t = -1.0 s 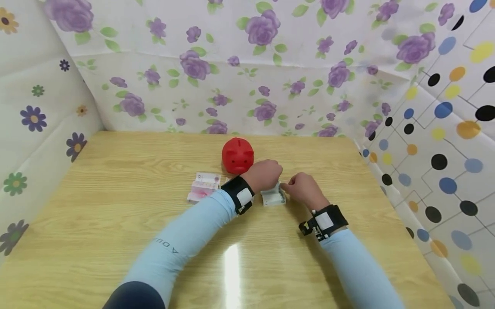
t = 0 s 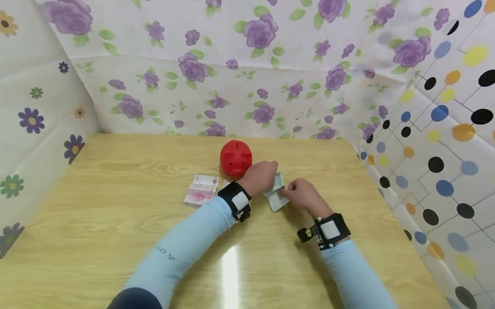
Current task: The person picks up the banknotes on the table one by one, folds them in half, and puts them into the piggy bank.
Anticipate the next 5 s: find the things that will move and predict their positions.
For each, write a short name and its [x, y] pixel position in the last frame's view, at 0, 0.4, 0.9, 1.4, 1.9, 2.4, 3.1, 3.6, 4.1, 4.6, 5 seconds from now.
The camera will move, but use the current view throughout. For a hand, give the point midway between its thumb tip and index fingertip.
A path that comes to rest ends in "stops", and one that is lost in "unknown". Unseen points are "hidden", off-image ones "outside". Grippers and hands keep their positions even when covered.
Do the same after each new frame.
green 50 yuan banknote: [276, 193] [274, 175] [250, 165] [239, 157] [239, 160] [240, 157] [236, 151] [236, 149] [230, 166] [227, 184] [237, 170]
right hand: [281, 192] [279, 173] [269, 163] [267, 153] [270, 154] [270, 153] [268, 147] [263, 154] [250, 161] [234, 178] [242, 165]

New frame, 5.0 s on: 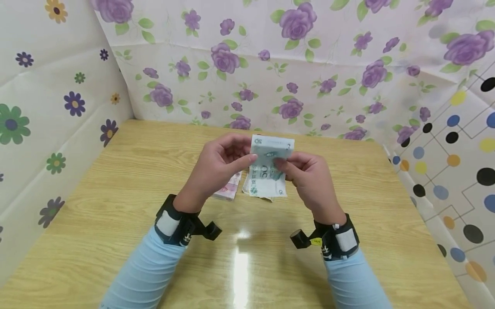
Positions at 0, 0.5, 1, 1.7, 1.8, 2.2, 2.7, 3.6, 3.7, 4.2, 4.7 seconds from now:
green 50 yuan banknote: [269, 166] [269, 165] [271, 166] [270, 170] [268, 175] [269, 176] [272, 183] [272, 186] [272, 185] [272, 180] [271, 179]
left hand: [252, 151] [255, 158] [255, 158] [251, 159] [251, 159] [259, 161] [268, 172] [267, 171] [266, 170] [262, 165] [259, 163]
right hand: [272, 161] [274, 159] [275, 158] [284, 162] [283, 161] [279, 163] [271, 172] [276, 172] [276, 171] [278, 167] [284, 163]

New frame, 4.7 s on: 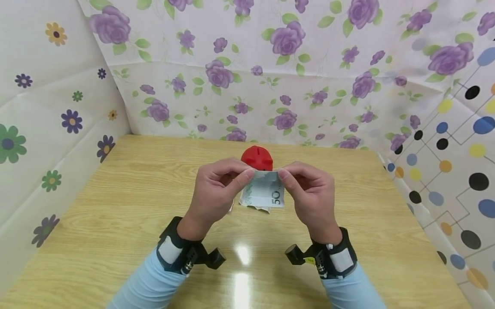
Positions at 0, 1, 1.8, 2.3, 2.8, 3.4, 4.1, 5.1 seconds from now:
green 50 yuan banknote: [263, 189] [259, 164] [266, 188] [265, 189] [265, 186] [266, 186] [258, 178] [264, 169]
left hand: [251, 173] [265, 176] [259, 181] [258, 178] [255, 175] [252, 175] [245, 166] [251, 176]
right hand: [276, 172] [263, 170] [264, 178] [266, 178] [269, 175] [275, 172] [272, 177] [272, 176]

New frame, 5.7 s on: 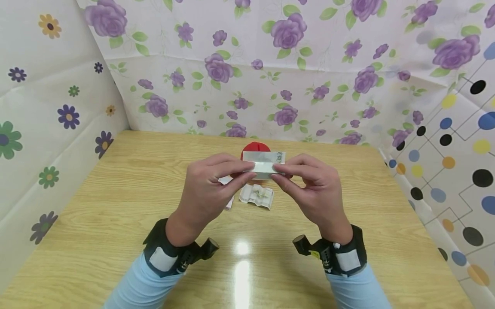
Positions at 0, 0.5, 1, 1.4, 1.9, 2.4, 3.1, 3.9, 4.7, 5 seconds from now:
green 50 yuan banknote: [264, 165] [263, 171] [265, 177] [268, 182] [269, 185] [270, 182] [269, 177] [272, 168] [265, 189] [266, 185]
left hand: [251, 171] [252, 173] [254, 176] [261, 183] [261, 182] [258, 178] [257, 176] [270, 182] [262, 184] [259, 180]

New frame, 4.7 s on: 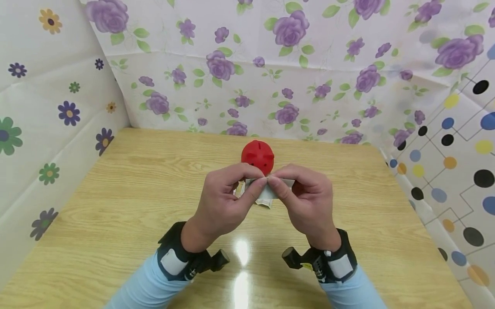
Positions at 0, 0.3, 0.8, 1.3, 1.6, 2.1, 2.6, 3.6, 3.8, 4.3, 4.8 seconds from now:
green 50 yuan banknote: [268, 187] [269, 183] [268, 182] [268, 176] [270, 174] [271, 172] [269, 177] [276, 184] [275, 184] [274, 183] [273, 179]
left hand: [264, 182] [262, 178] [256, 175] [255, 170] [251, 170] [250, 167] [246, 174] [266, 184] [265, 186] [263, 183] [259, 178]
right hand: [266, 180] [271, 178] [275, 173] [278, 169] [283, 168] [285, 167] [288, 176] [269, 185] [268, 186] [272, 183] [275, 178]

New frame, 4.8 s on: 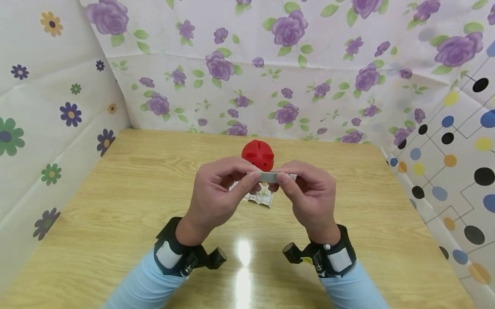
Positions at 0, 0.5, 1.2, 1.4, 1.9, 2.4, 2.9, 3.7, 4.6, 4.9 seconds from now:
right hand: [272, 177] [279, 164] [263, 173] [260, 177] [261, 182] [269, 180] [273, 177] [272, 176] stops

